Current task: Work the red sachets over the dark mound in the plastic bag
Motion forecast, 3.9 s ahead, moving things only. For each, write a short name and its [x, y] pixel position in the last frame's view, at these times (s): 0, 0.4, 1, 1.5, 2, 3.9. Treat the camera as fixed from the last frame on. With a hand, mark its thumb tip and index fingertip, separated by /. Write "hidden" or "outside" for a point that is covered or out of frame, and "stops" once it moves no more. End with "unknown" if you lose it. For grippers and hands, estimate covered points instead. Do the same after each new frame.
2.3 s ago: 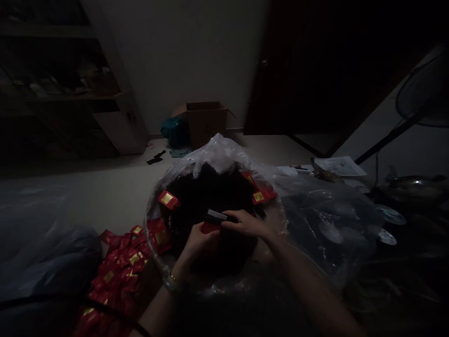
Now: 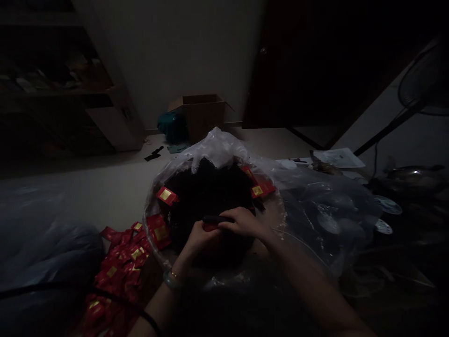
small black and grey handheld sealer: [217, 219] [228, 204] hidden hidden hidden hidden
left hand: [223, 229]/[219, 227] [215, 219]/[213, 218] [210, 214]/[212, 223] [211, 217]/[207, 212] [209, 217]/[204, 205] [172, 192]/[165, 190]
right hand: [219, 224]/[216, 219] [225, 212]/[226, 206] [212, 217]/[213, 219] [217, 215]/[215, 215] [219, 215]/[216, 215] [221, 206]/[220, 205]

